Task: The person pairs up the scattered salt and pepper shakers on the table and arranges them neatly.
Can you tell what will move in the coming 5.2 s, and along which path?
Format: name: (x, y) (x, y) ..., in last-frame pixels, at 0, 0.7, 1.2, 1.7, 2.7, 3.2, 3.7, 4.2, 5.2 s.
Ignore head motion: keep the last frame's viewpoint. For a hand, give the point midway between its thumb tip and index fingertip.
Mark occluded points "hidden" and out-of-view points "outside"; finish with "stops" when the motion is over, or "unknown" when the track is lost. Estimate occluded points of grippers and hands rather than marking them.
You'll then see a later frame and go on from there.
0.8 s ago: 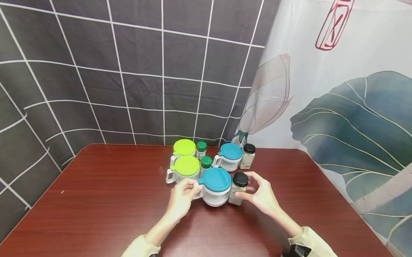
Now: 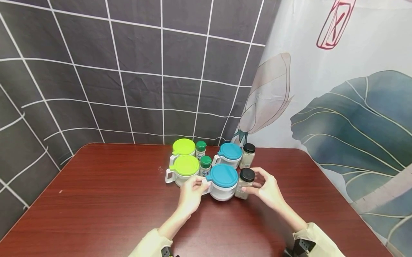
white seasoning pot with blue lid: (223, 181) (227, 178) (230, 177) (233, 176) (233, 176) stops
glass shaker with black cap: (245, 183) (249, 179) (251, 176) (254, 175) stops
left hand: (211, 183) (216, 180) (220, 180) (223, 178) (223, 180) (224, 179) (223, 176) (223, 175) (223, 173)
right hand: (247, 180) (251, 175) (254, 173) (256, 172) (259, 172) stops

